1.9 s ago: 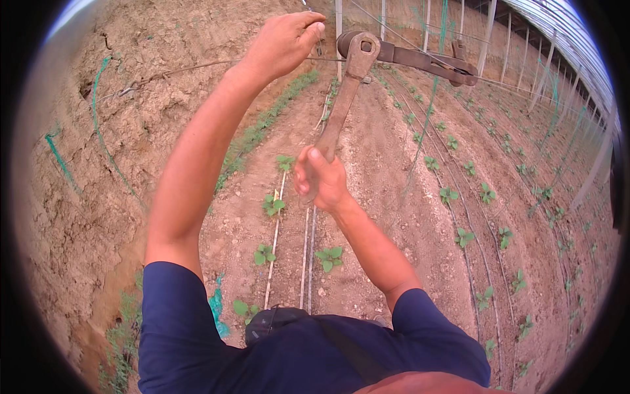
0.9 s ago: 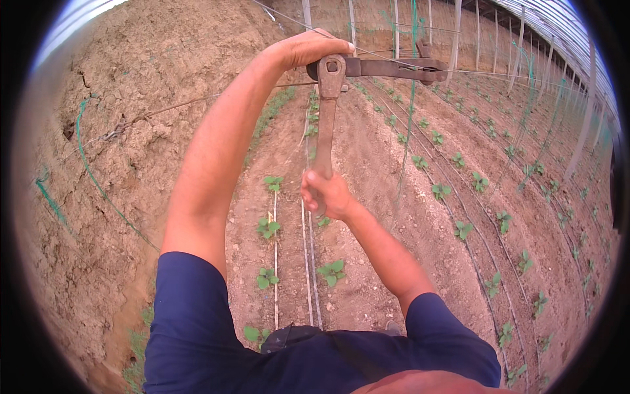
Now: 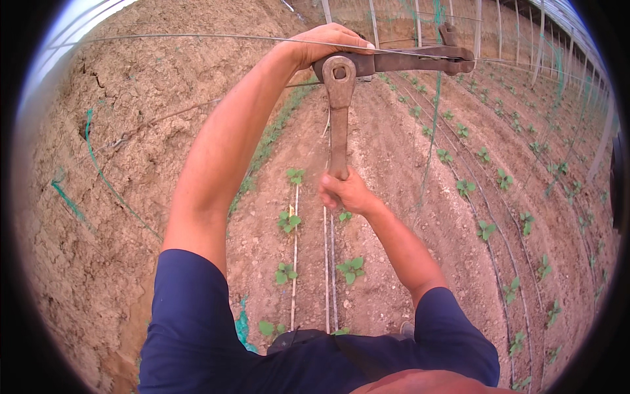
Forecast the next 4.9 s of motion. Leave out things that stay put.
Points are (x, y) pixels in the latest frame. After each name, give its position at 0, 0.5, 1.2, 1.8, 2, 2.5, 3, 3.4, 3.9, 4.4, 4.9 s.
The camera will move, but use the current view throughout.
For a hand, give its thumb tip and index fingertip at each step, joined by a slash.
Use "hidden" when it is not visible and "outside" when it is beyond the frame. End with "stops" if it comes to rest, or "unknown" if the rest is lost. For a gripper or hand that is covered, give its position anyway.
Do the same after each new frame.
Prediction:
rusty metal wrench handle: (339, 128) (303, 128) (327, 132) (298, 129) (299, 132) (313, 137) (328, 131) (344, 97) (343, 106) (290, 87) (329, 67)
dark metal wire tensioner with clamp: (396, 61) (399, 67) (402, 66) (402, 66) (399, 67) (399, 66) (397, 58) (391, 22) (393, 34) (401, 27) outside
left hand: (374, 46)/(365, 58) (367, 52)/(365, 53) (367, 49)/(364, 55) (367, 43)/(367, 53) (370, 45)/(371, 57) (375, 48)/(369, 58) (371, 37)/(367, 54) (347, 0)/(342, 11) (368, 16)/(363, 29) (376, 13)/(375, 21) outside
right hand: (321, 179)/(323, 188) (263, 167)/(259, 180) (312, 185)/(314, 195) (252, 164)/(246, 177) (257, 169)/(249, 179) (275, 173)/(265, 185) (299, 184)/(298, 198) (352, 152)/(363, 166) (347, 162)/(344, 179) (229, 137)/(229, 155) (312, 140)/(320, 158)

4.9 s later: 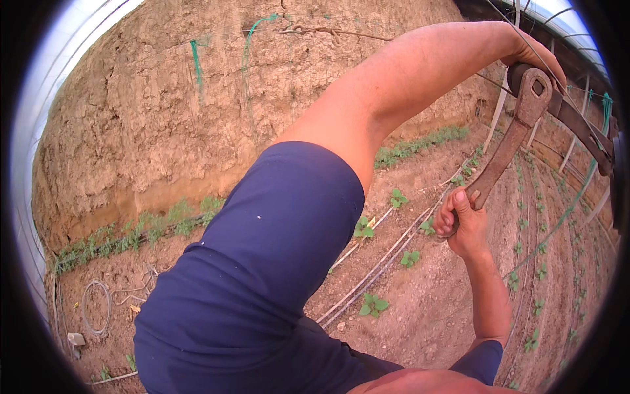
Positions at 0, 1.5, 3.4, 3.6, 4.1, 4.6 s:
rusty metal wrench handle: (508, 145) (478, 114) (487, 88) (508, 99) (526, 109) (494, 84)
dark metal wire tensioner with clamp: (574, 118) (578, 115) hidden (573, 70) (577, 80) (574, 78)
left hand: (561, 91)/(557, 98) (566, 74)/(552, 97) unknown
right hand: (459, 190)/(452, 208) (424, 141)/(412, 161) (454, 140)/(453, 161) (474, 155)/(475, 181) (503, 156)/(501, 179) (449, 103)/(440, 120)

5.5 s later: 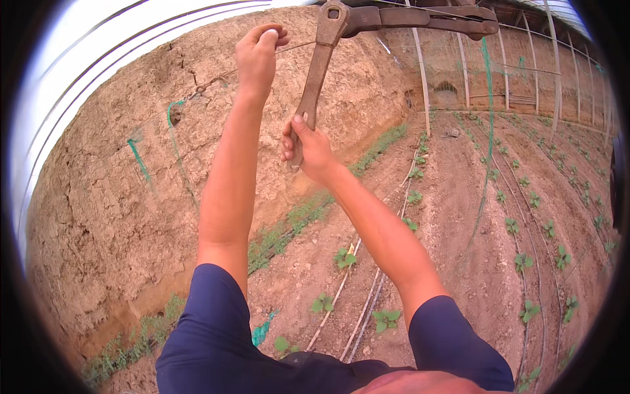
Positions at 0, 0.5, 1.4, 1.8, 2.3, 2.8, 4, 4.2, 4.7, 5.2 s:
rusty metal wrench handle: (315, 81) (291, 76) (295, 84) (285, 94) (314, 78) (296, 95) (310, 83) (291, 81) (238, 77) (268, 99)
dark metal wire tensioner with clamp: (408, 18) (408, 18) (404, 14) (396, 13) outside (400, 19) outside outside (405, 17) (399, 22)
left hand: (278, 37)/(285, 30) (293, 140)/(270, 119) (298, 140)/(290, 147) (308, 147)/(300, 156) (351, 132)/(345, 143) (323, 145)/(320, 157) (339, 132)/(335, 151) (323, 138)/(312, 154) (236, 109)/(224, 108) (285, 146)/(277, 154)
right hand: (296, 115)/(285, 133) (274, 116)/(265, 135) (354, 28)/(335, 7) (328, 37)/(317, 22) (313, 29)/(308, 25) (333, 39)/(321, 16) (308, 30)/(296, 23) (313, 27)/(299, 19) (332, 32)/(323, 18) (331, 45)/(316, 29)

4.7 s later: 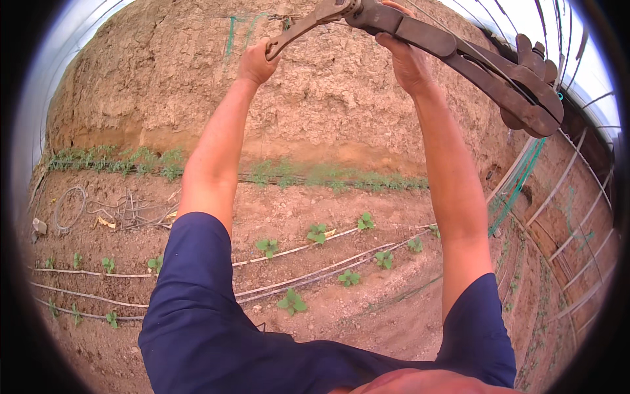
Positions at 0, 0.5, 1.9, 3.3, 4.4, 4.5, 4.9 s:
rusty metal wrench handle: (300, 27) (302, 58) (305, 60) (306, 57) (332, 43) (326, 53) (315, 56)
dark metal wire tensioner with clamp: (458, 55) (447, 55) (445, 48) (441, 41) (465, 46) (460, 45) (444, 18)
left hand: (281, 51)/(274, 45) (287, 103)/(280, 104) (295, 105)/(288, 105) (295, 108)/(289, 112) (309, 82)/(303, 78) (307, 94)/(302, 92) (307, 119)/(301, 127)
right hand: (379, 32)/(383, 14) (373, 44)/(374, 21) (374, 40)/(374, 21) (373, 37)/(373, 12) (393, 28)/(393, 9) (387, 31)/(386, 9) (369, 24)/(372, 7)

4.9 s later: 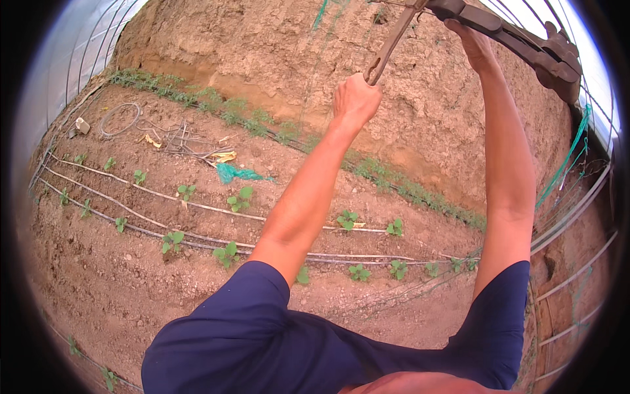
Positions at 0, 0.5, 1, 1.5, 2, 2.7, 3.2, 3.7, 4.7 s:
rusty metal wrench handle: (394, 37) (401, 20) (405, 41) (386, 43) (397, 47) (400, 49) (408, 41) (391, 20) (388, 32)
dark metal wire tensioner with clamp: (506, 34) (513, 58) (513, 59) (498, 53) (510, 72) (511, 67) (519, 45) (513, 68) (496, 38)
left hand: (375, 86)/(368, 93) (374, 35)/(370, 32) (380, 70)/(374, 66) (362, 94)/(355, 97) (370, 84)/(363, 81) (377, 83)/(371, 78) (389, 91)/(380, 94) (372, 39)/(369, 34) (370, 81)/(362, 84)
right hand: (443, 23)/(449, 12) (455, 28)/(461, 8) (452, 36)/(458, 12) (434, 31)/(443, 7) (446, 37)/(458, 16) (445, 39)/(454, 16) (448, 22)/(455, 6) (445, 32)/(462, 9) (436, 20)/outside

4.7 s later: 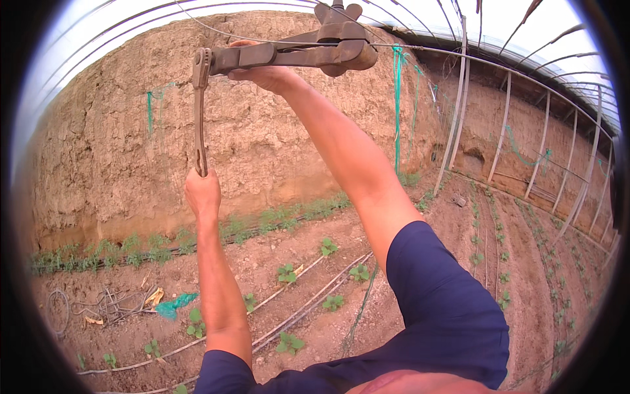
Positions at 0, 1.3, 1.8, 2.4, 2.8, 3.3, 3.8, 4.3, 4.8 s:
rusty metal wrench handle: (199, 116) (198, 113) (206, 92) (207, 91) (198, 117) (219, 107) (217, 101) (226, 97) (212, 106)
dark metal wire tensioner with clamp: (285, 54) (290, 52) (311, 52) (310, 55) (285, 53) (314, 47) (312, 53) (316, 49) (312, 36)
left hand: (208, 169)/(205, 176) (203, 165)/(201, 171) (205, 141)/(200, 145) (202, 132)/(198, 134) (211, 169)/(208, 177) (222, 151)/(217, 154) (208, 147)/(202, 149) (212, 139)/(207, 139) (216, 158)/(213, 160)
right hand: (228, 80)/(228, 49) (228, 83)/(231, 49) (242, 72)/(248, 41) (241, 75)/(245, 46) (228, 84)/(230, 50) (242, 73)/(242, 49) (246, 73)/(251, 45) (248, 74)/(252, 46) (241, 66)/(247, 44)

